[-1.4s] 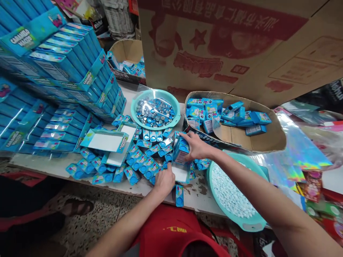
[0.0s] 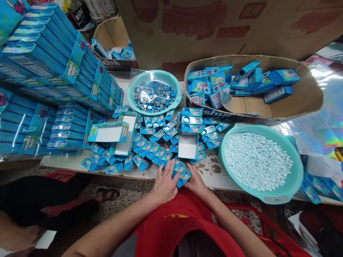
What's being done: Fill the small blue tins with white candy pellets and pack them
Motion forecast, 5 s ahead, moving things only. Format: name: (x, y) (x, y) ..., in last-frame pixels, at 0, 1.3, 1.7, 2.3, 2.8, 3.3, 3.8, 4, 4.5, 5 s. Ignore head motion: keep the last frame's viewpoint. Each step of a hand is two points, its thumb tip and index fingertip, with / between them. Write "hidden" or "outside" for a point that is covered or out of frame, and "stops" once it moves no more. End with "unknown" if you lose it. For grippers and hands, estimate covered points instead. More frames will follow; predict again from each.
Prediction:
blue display tray with white interior: (189, 138) (189, 138) (189, 138) (189, 138) (197, 138) stops
bunch of small blue tins: (192, 121) (192, 121) (192, 121) (192, 121) (195, 116) (198, 117) stops
bunch of small blue tins: (181, 172) (181, 165) (198, 143) (196, 144) (201, 145) stops
blue display tray with white interior: (109, 133) (109, 133) (109, 133) (109, 133) (109, 133) (107, 134) (167, 139) (168, 137) (174, 137) (172, 139)
left hand: (177, 187)/(180, 171) (176, 180)/(186, 150) (187, 152)/(203, 132) (200, 158)/(209, 136) (194, 129)/(183, 120) (125, 136)/(115, 132) (170, 163)/(164, 148) (167, 164)/(155, 147) (168, 163)/(161, 147) (169, 167)/(164, 151)
right hand: (181, 182)/(183, 163) (203, 167)/(203, 158) (200, 155)/(199, 144) (201, 156)/(199, 145) (204, 128)/(201, 123) (229, 145)/(230, 142) (178, 157)/(175, 157) (175, 153)/(177, 155) (174, 156)/(179, 158) (176, 158)/(179, 159)

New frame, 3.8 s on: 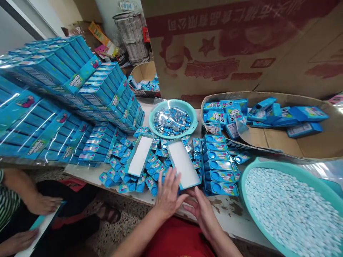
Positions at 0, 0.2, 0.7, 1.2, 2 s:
blue display tray with white interior: (183, 163) (185, 162) (191, 163) (189, 165) (190, 160)
bunch of small blue tins: (173, 181) (173, 181) (172, 179) (173, 183) (167, 194)
left hand: (185, 191)/(181, 174) (181, 191)/(171, 171) (182, 190)/(177, 172) (183, 195)/(179, 176) (163, 199)/(163, 169)
right hand: (195, 187)/(190, 185) (192, 181)/(193, 184) (191, 185)/(195, 187) (193, 187)/(195, 188) (191, 179)/(192, 183)

